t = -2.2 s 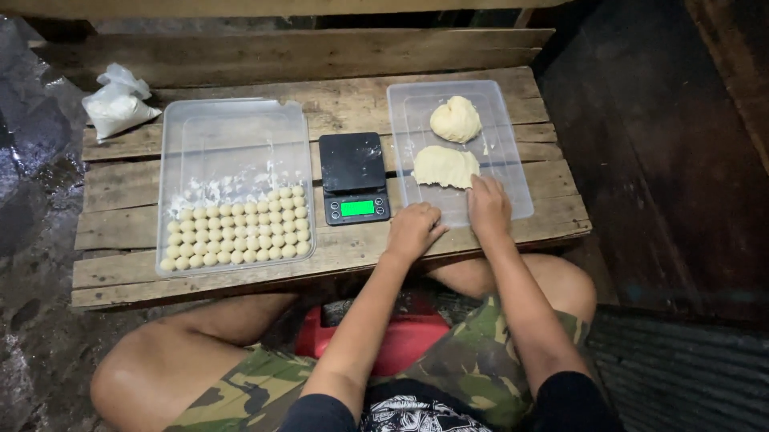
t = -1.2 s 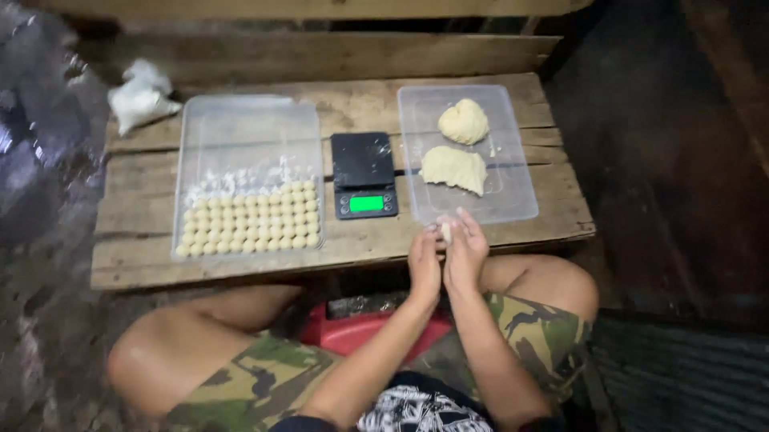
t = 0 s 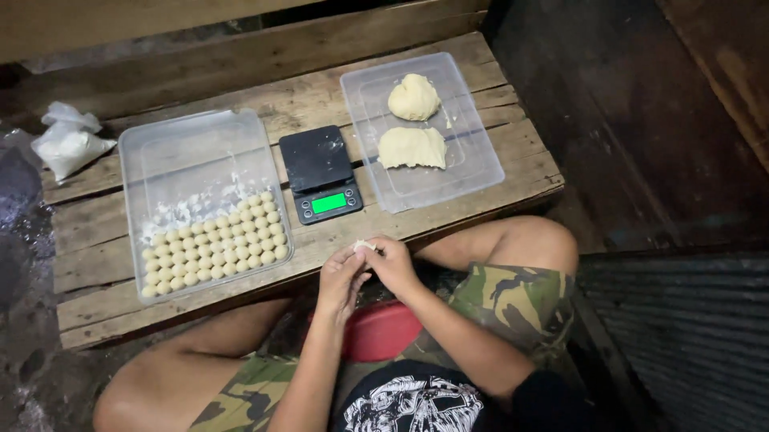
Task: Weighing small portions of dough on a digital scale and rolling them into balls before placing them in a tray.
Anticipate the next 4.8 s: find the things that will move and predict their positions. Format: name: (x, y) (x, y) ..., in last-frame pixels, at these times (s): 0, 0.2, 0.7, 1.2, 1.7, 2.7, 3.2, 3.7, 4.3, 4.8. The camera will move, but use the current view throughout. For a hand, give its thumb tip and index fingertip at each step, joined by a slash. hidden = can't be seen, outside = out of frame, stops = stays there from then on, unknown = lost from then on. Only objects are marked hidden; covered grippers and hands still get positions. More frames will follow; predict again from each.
small piece of dough: (363, 246) (360, 244) (357, 246) (339, 231) (326, 167) (319, 173) (319, 173) (318, 175) (347, 271) (360, 269)
left hand: (364, 253)/(363, 248) (361, 251)/(358, 244) (353, 249)/(353, 245) (336, 229)/(333, 229) (318, 177)/(315, 168) (342, 280)/(338, 285) (348, 291)/(347, 288) (349, 292)/(348, 285) (357, 273)/(356, 266) (354, 270)/(355, 266)
right hand: (361, 246)/(358, 248) (361, 246)/(356, 247) (367, 243)/(361, 247) (376, 229)/(366, 222) (381, 223)/(374, 216) (370, 236)/(381, 234) (355, 170)/(354, 162) (321, 177)/(317, 169) (356, 267)/(349, 261) (378, 254)/(382, 238)

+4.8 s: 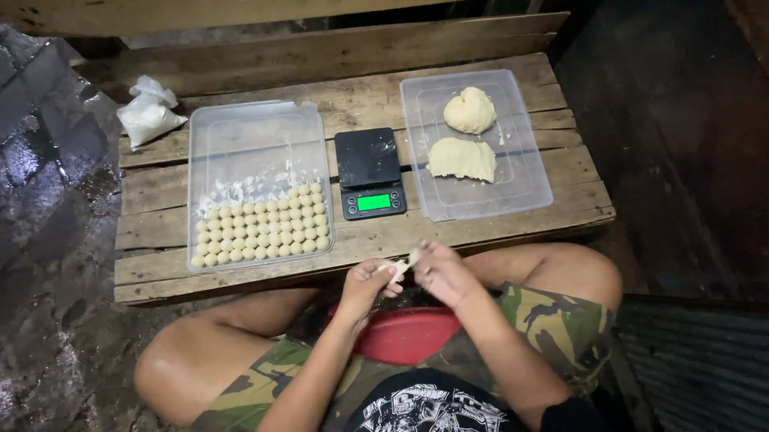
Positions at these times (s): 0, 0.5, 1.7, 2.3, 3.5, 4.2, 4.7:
small piece of dough: (398, 270) (382, 265) (355, 160) (355, 160) (355, 160) (369, 141) (385, 218)
left hand: (393, 270)/(394, 267) (388, 269)/(384, 260) (386, 293)/(386, 294) (379, 316)/(372, 301) stops
right hand: (419, 258)/(425, 243) (460, 176)/(462, 160) (442, 211)/(452, 194) (429, 217)/(437, 212) (392, 184)/(395, 175) (369, 146)/(372, 141) (383, 219)/(384, 218)

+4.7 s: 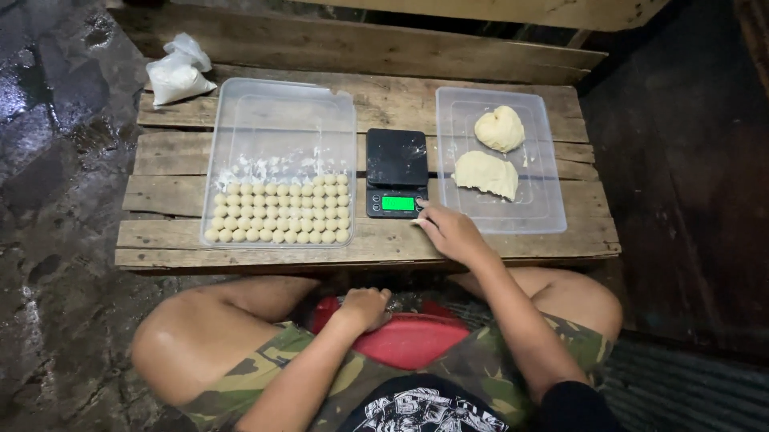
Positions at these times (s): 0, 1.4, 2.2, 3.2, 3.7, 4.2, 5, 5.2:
small piece of dough: (417, 221) (404, 177) stops
right hand: (418, 221)/(418, 221) (413, 170)/(409, 168) (464, 228)/(471, 225) (492, 183)/(502, 175) (507, 176)/(506, 173) (424, 169)/(425, 159) (489, 224)/(493, 215) (477, 220)/(486, 211)

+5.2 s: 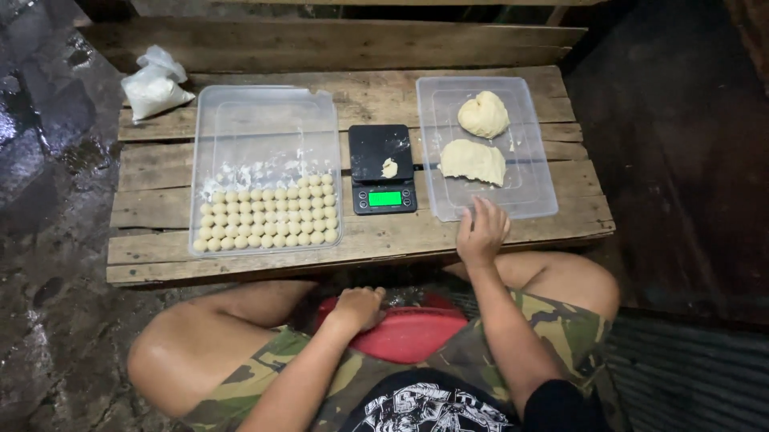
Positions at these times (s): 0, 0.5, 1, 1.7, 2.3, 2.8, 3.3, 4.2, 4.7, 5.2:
left hand: (384, 312)/(378, 294) (383, 312)/(379, 293) (386, 307)/(380, 293) (386, 309)/(381, 293) (389, 307)/(385, 292) (399, 269)/(397, 255) (395, 268)/(395, 266) (385, 257)/(384, 254) (398, 267)/(393, 252) (398, 265)/(398, 253)
right hand: (466, 208)/(474, 198) (440, 186)/(441, 179) (388, 163)/(386, 163) (390, 166)/(388, 163) (389, 151)/(390, 149) (404, 252)/(403, 250) (398, 262)/(397, 257) (399, 159)/(400, 156) (398, 268)/(391, 261) (455, 227)/(452, 226)

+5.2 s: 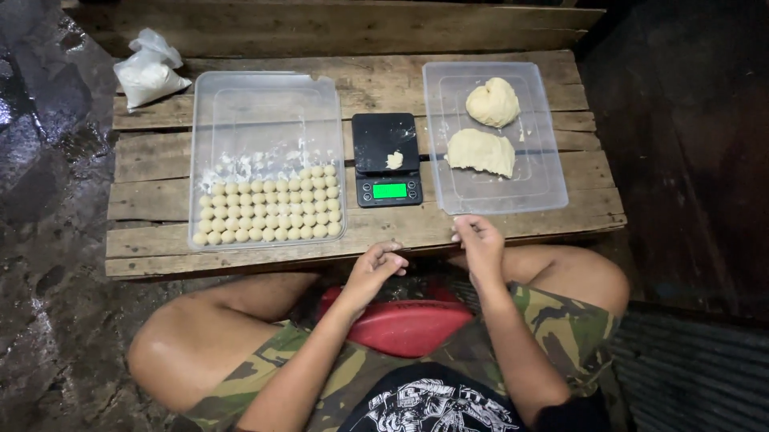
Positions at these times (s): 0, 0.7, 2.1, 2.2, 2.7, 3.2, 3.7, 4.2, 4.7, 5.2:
left hand: (399, 260)/(400, 247) (396, 256)/(402, 258) (381, 248)/(382, 247) (384, 251)/(386, 251) (389, 256)/(392, 254) (387, 251)/(400, 254) (401, 262)/(405, 254) (402, 263)/(404, 253) (404, 267)/(404, 254) (405, 273)/(406, 257)
right hand: (458, 220)/(456, 220) (398, 260)/(396, 253) (419, 213)/(416, 208) (422, 181)/(415, 178) (405, 157)/(412, 154) (403, 254)/(397, 250) (487, 209)/(473, 207) (464, 212)/(461, 209) (401, 159)/(404, 156) (423, 160)/(426, 161)

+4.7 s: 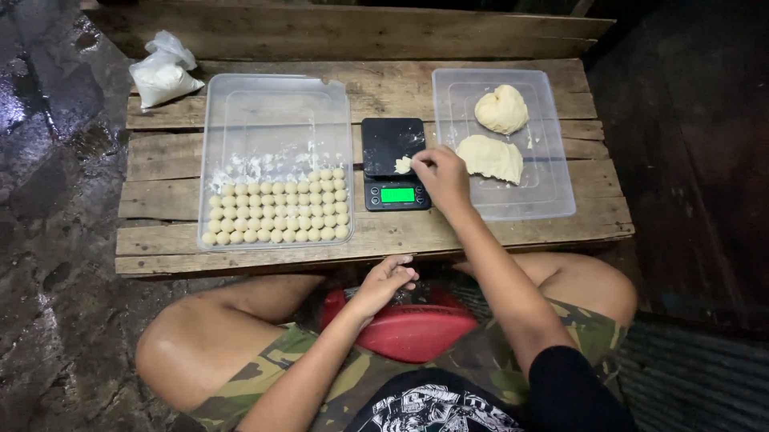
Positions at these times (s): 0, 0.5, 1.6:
left hand: (411, 272)/(411, 259) (412, 279)/(413, 262) (401, 314)/(399, 292)
right hand: (411, 164)/(414, 162) (433, 167)/(435, 168) (459, 204)/(467, 192)

